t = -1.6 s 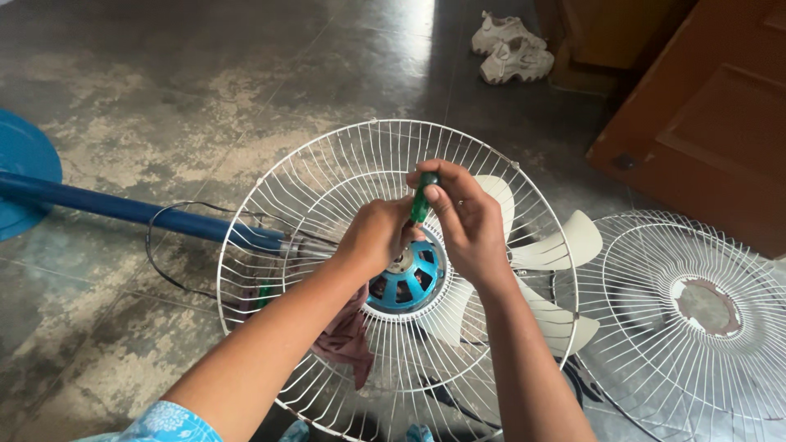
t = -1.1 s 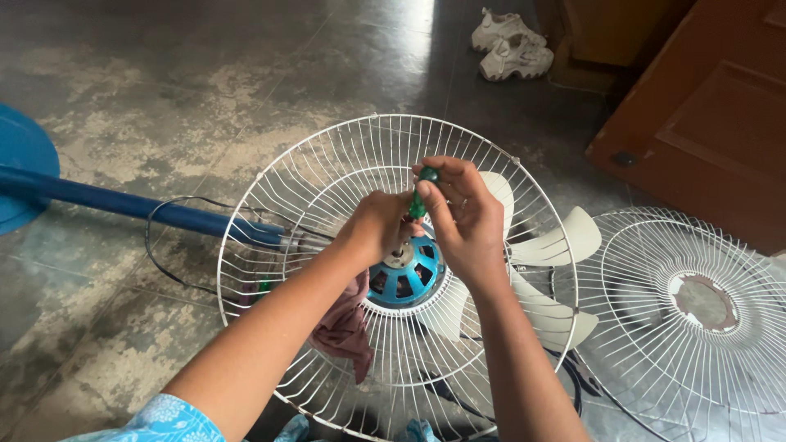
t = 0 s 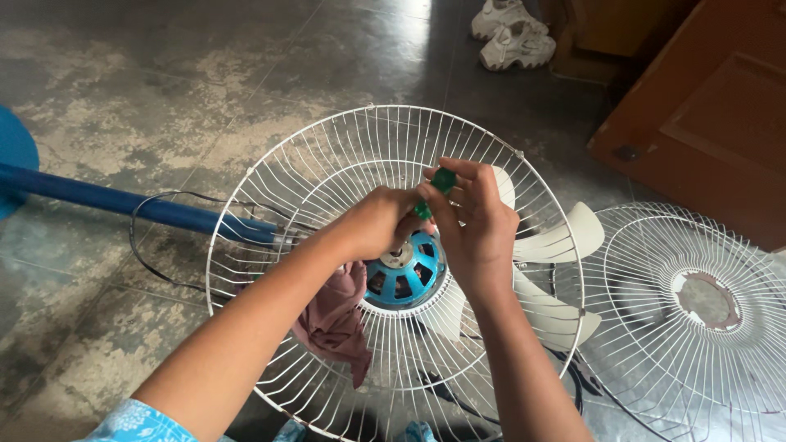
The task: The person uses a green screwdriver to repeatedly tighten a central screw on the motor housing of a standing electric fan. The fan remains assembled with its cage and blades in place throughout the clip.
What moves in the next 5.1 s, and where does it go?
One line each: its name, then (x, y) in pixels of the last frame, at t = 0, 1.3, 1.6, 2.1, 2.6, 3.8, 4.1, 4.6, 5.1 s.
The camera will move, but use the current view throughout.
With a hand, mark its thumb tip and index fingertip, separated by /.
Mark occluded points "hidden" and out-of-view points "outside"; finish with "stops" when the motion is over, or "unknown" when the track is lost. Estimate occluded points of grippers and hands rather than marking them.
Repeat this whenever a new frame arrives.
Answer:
green-handled screwdriver: (425, 206) (418, 203) (443, 208) (478, 238) (483, 242) (466, 233) (452, 215) (444, 205) (445, 204)
left hand: (423, 219)/(427, 216) (413, 220)/(419, 196) (408, 252)/(398, 228) (419, 261)/(396, 215) (420, 262)/(398, 222) (410, 252)/(392, 231) stops
right hand: (426, 188)/(447, 166) (422, 199)/(436, 177) (455, 201)/(461, 185) (503, 234)/(497, 230) (511, 238)/(503, 232) (479, 227)/(483, 219) (463, 207)/(464, 199) (441, 197)/(446, 189) (441, 202)/(447, 191)

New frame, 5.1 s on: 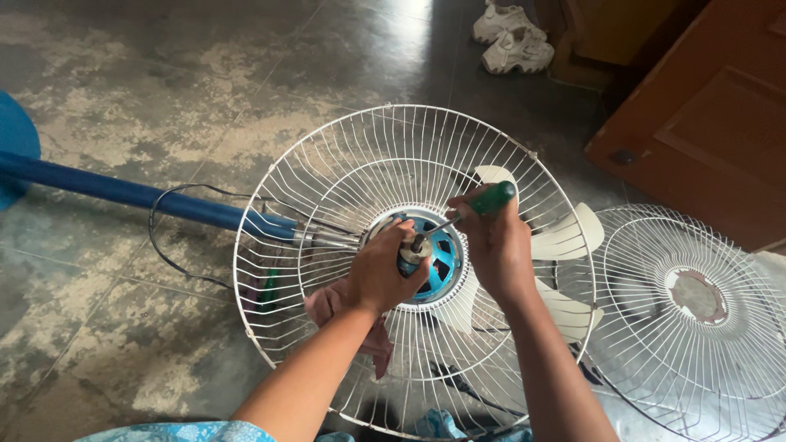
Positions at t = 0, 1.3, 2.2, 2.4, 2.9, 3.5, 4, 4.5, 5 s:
green-handled screwdriver: (469, 209) (464, 205) (467, 202) (467, 211) (439, 209) (433, 210) (439, 211) (436, 212) (450, 216)
left hand: (426, 257)/(410, 231) (428, 256)/(413, 229) (478, 206)/(484, 204) (478, 220)/(477, 212) (456, 208)/(450, 189) (452, 209)/(454, 184) (460, 216)/(453, 202) (457, 214)/(452, 198) (466, 224)/(467, 210)
right hand: (466, 206)/(472, 197) (453, 204)/(460, 194) (409, 271)/(424, 233) (411, 271)/(421, 237) (400, 283)/(444, 220) (400, 283)/(442, 223) (401, 283)/(434, 231) stops

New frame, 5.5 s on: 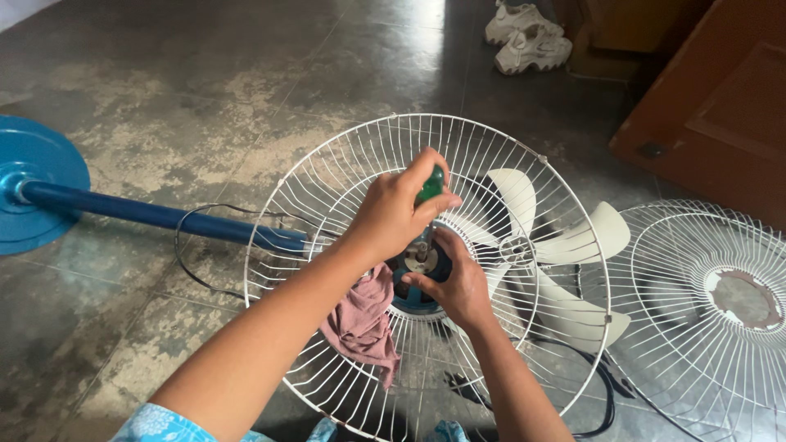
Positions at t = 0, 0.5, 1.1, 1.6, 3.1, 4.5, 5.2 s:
green-handled screwdriver: (430, 196) (405, 204) (396, 223) (400, 225) (415, 232) (384, 272) (386, 250)
left hand: (461, 200)/(441, 179) (422, 213)/(412, 189) (402, 229)/(392, 205) (406, 233)/(401, 207) (424, 245)/(417, 215) (411, 270)/(412, 262) (411, 257)/(414, 252)
right hand: (406, 283)/(439, 230) (406, 283)/(439, 232) (404, 286)/(438, 233) (404, 287)/(438, 235) (403, 290)/(437, 236) (400, 295)/(449, 243) (401, 295)/(449, 243)

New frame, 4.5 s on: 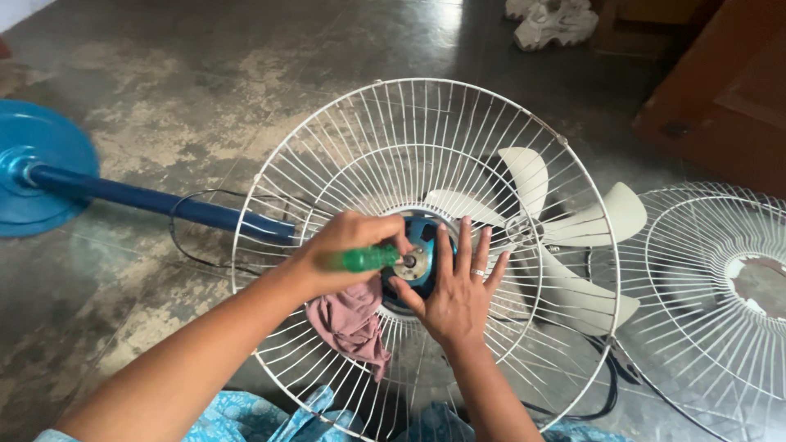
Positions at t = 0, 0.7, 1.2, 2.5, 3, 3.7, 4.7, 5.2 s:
green-handled screwdriver: (372, 258) (375, 235) (384, 240) (388, 242) (406, 236) (418, 220) (368, 232) (380, 239)
left hand: (400, 257)/(400, 248) (400, 243)/(404, 237) (398, 252)/(404, 245) (406, 253)/(412, 247) (412, 249)/(421, 247) (430, 245)/(422, 234) (407, 238)/(405, 236) (413, 246)/(410, 245)

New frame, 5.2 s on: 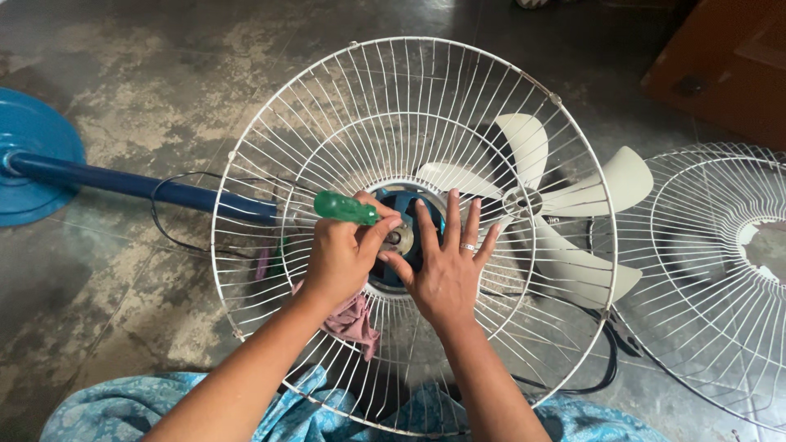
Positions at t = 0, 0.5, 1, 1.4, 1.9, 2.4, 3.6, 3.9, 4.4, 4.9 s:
green-handled screwdriver: (359, 214) (371, 233) (372, 210) (347, 201) (351, 207) (370, 220) (361, 239) (351, 228) (353, 215) (361, 219)
left hand: (393, 220)/(391, 219) (396, 229)/(394, 222) (403, 218)/(388, 211) (393, 215)/(384, 213) (395, 214)/(390, 218) (399, 223)/(399, 219) (406, 221)/(389, 227) (401, 218)/(388, 227) (405, 221)/(394, 211) (407, 229)/(391, 224)

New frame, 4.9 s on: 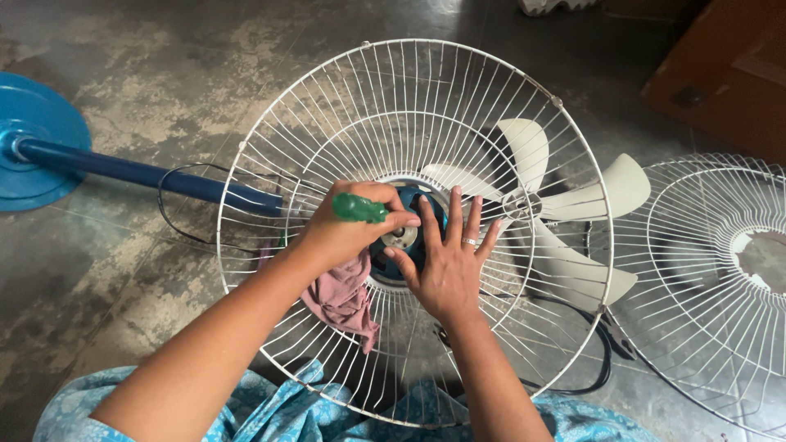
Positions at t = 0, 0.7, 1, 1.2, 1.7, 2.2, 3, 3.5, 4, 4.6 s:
green-handled screwdriver: (370, 212) (372, 204) (369, 215) (372, 215) (366, 210) (362, 214) (375, 207) (383, 205) (400, 187) (356, 221)
left hand: (414, 224)/(399, 219) (415, 232)/(409, 224) (409, 239)/(410, 222) (391, 250)/(406, 211) (397, 221)/(392, 211) (396, 221)/(390, 213) (405, 227)/(399, 213) (417, 218)/(401, 210) (428, 189)/(405, 193) (378, 238)/(378, 214)
right hand: (388, 250)/(425, 199) (407, 237)/(413, 211) (416, 223)/(412, 210) (415, 223)/(415, 215) (397, 250)/(412, 198) (382, 264)/(423, 192) (382, 265)/(425, 195) (386, 261)/(439, 203) stops

